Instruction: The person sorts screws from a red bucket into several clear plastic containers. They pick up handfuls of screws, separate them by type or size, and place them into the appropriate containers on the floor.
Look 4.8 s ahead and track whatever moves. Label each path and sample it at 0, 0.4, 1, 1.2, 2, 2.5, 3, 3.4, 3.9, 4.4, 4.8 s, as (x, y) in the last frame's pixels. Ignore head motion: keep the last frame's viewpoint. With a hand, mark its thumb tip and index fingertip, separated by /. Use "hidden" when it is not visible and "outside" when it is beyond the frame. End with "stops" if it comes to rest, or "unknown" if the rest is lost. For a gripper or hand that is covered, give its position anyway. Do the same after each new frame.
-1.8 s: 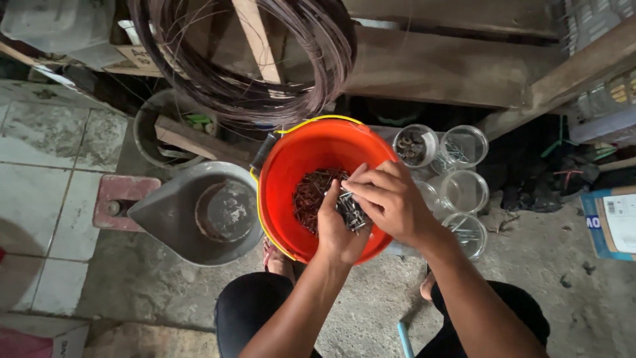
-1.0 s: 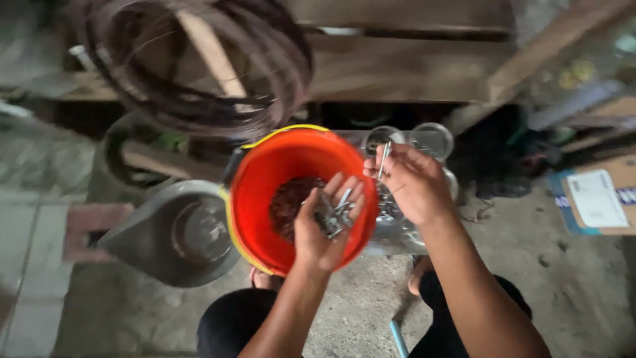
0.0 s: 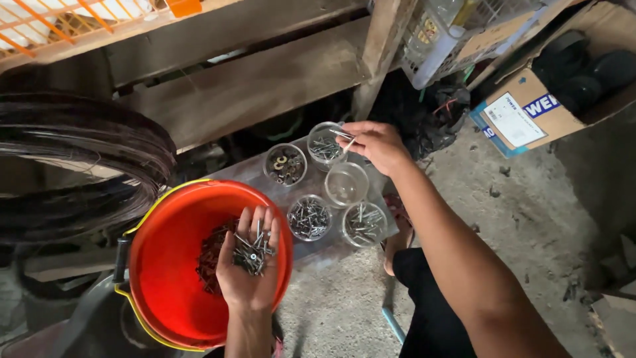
handful of silver screws: (251, 253) (253, 251) (252, 255) (255, 255) (266, 248) (290, 240) (296, 245) (303, 255) (303, 255) (310, 256) (302, 248)
long silver screw: hidden hidden hidden hidden hidden hidden hidden hidden hidden (300, 233) (330, 158)
left hand: (228, 235)/(247, 210) (231, 232)/(250, 209) (227, 238)/(248, 212) (231, 236)/(252, 213) (239, 230)/(257, 204) (263, 223)/(282, 196) (271, 226)/(287, 198) (282, 227)/(302, 214) (277, 221)/(297, 218) (282, 224)/(303, 224) (280, 224)/(303, 201)
right hand: (351, 136)/(344, 129) (348, 133)/(342, 126) (344, 125)/(338, 120) (336, 126)/(332, 120) (337, 157)/(329, 145) (318, 217)/(301, 220) (336, 216)/(323, 194) (294, 237)/(294, 224) (291, 230)/(290, 222) (301, 239)/(297, 230) (334, 144)/(336, 135)

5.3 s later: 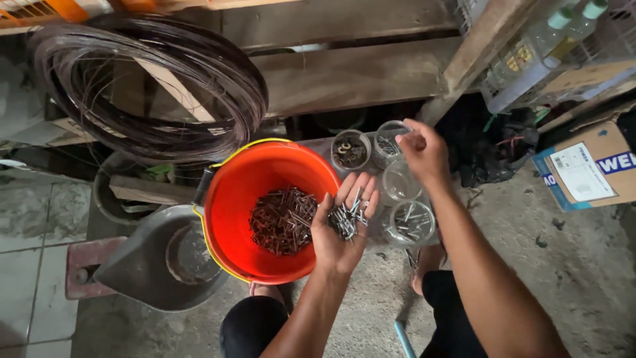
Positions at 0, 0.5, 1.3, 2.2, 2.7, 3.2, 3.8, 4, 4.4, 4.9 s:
handful of silver screws: (347, 219) (354, 218) (334, 215) (327, 217) (328, 219) (330, 218) (323, 215) (324, 217) (330, 219) (334, 221)
few long silver screws: hidden hidden (344, 210) (340, 216) (336, 205) (340, 201) (334, 207) (334, 205) (384, 181) (412, 137)
left hand: (329, 194)/(353, 175) (339, 189)/(367, 173) (315, 193)/(336, 170) (308, 196)/(329, 172) (312, 195)/(329, 174) (312, 193)/(331, 173) (304, 192)/(322, 171) (307, 195)/(324, 175) (314, 194)/(333, 174) (316, 196)/(336, 177)
right hand: (398, 138)/(404, 123) (376, 192)/(368, 191) (356, 212)/(353, 210) (339, 218)/(338, 214) (348, 206)/(349, 202) (352, 204)/(353, 197) (343, 217)/(345, 214) (345, 207)/(344, 212) (381, 180)/(387, 176) (415, 141)/(414, 134)

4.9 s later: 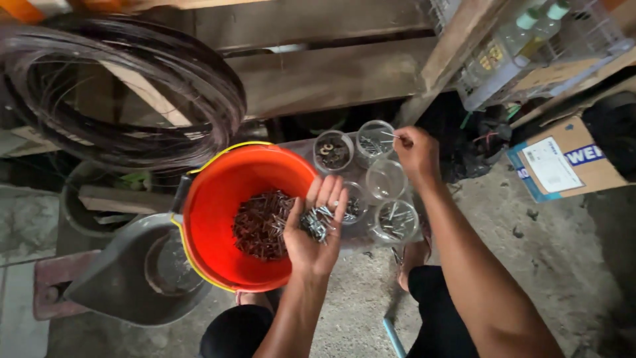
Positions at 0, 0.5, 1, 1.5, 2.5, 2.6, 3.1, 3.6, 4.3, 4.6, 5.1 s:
handful of silver screws: (317, 223) (293, 212) (276, 211) (273, 211) (287, 202) (295, 197) (289, 203) (295, 203) stops
left hand: (298, 198)/(318, 178) (265, 191)/(290, 163) (240, 204)/(252, 159) (226, 211)/(234, 165) (239, 203)/(253, 172) (258, 200)/(272, 181) (268, 193)/(281, 175) (267, 193)/(280, 172) (271, 197)/(287, 170) stops
right hand: (395, 139)/(394, 132) (351, 168)/(336, 155) (307, 178)/(288, 171) (292, 188)/(283, 177) (303, 169)/(295, 164) (300, 173)/(293, 164) (291, 177)/(286, 171) (305, 166)/(299, 155) (309, 174)/(292, 173) (307, 183)/(294, 179) (304, 205)/(294, 197)

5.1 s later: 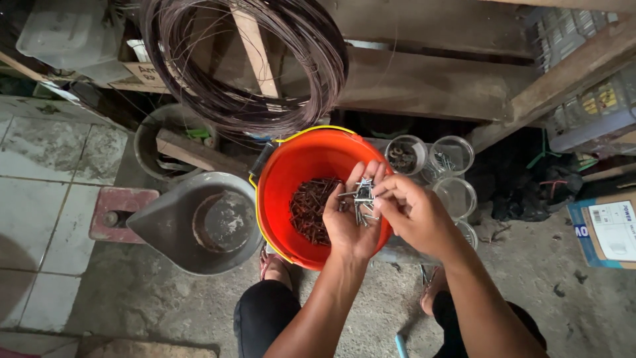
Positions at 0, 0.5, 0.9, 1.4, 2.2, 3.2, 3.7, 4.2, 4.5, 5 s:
few long silver screws: (365, 201) (374, 205) (364, 212) (356, 208) (354, 218) (354, 215) (388, 196) (459, 160) hidden hidden
right hand: (379, 201)/(371, 190) (378, 208)/(370, 201) (375, 213)/(370, 210) (368, 209)/(360, 207) (363, 223)/(357, 219) (357, 222)/(354, 217) (402, 198)/(388, 194) (470, 160)/(466, 152) (455, 154)/(455, 141) (364, 219)/(358, 195)

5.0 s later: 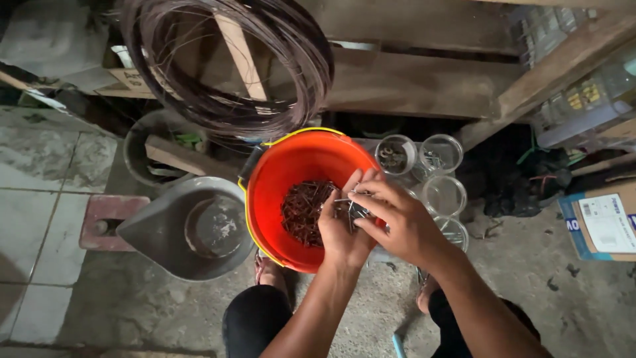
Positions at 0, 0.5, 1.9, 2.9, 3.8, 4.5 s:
right hand: (354, 219)/(347, 196) (360, 218)/(353, 205) (433, 149)/(438, 141) (357, 220)/(349, 185) (368, 199)/(363, 191) (359, 205)/(357, 197)

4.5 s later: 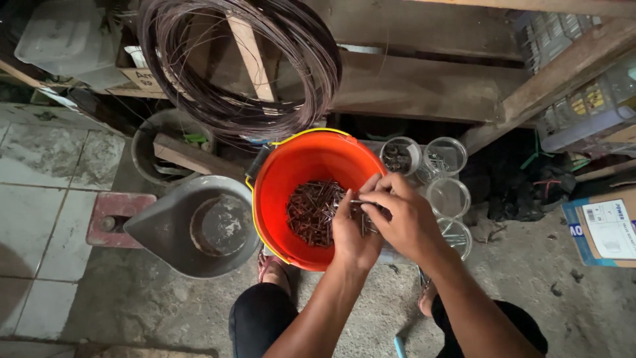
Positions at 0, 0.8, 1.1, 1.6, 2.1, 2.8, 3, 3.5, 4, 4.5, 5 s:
handful of silver screws: (363, 217) (357, 204) (362, 203) (367, 206) (369, 204) (376, 208) (375, 208) (375, 212) (378, 211) (389, 223) (389, 227)
small bunch of long screws: (360, 202) (391, 204) (395, 201) (427, 184) (379, 224) (418, 191) (418, 191) (379, 215) (436, 176) (441, 175) (445, 174)
left hand: (347, 191)/(371, 179) (335, 187)/(355, 164) (337, 188)/(359, 165) (342, 188)/(365, 169) (343, 190)/(369, 169) (348, 191)/(375, 171) (347, 193)/(375, 173) (352, 191)/(379, 173) (356, 192)/(378, 181) (367, 195)/(390, 187) (364, 196)/(392, 190)
right hand: (364, 205)/(362, 197) (371, 221)/(372, 206) (376, 209)/(376, 200) (427, 168)/(415, 169) (371, 236)/(361, 225) (417, 187)/(412, 181) (425, 175)/(407, 185) (360, 218)/(359, 209) (410, 171)/(406, 167) (380, 171)/(362, 176) (388, 154)/(374, 167)

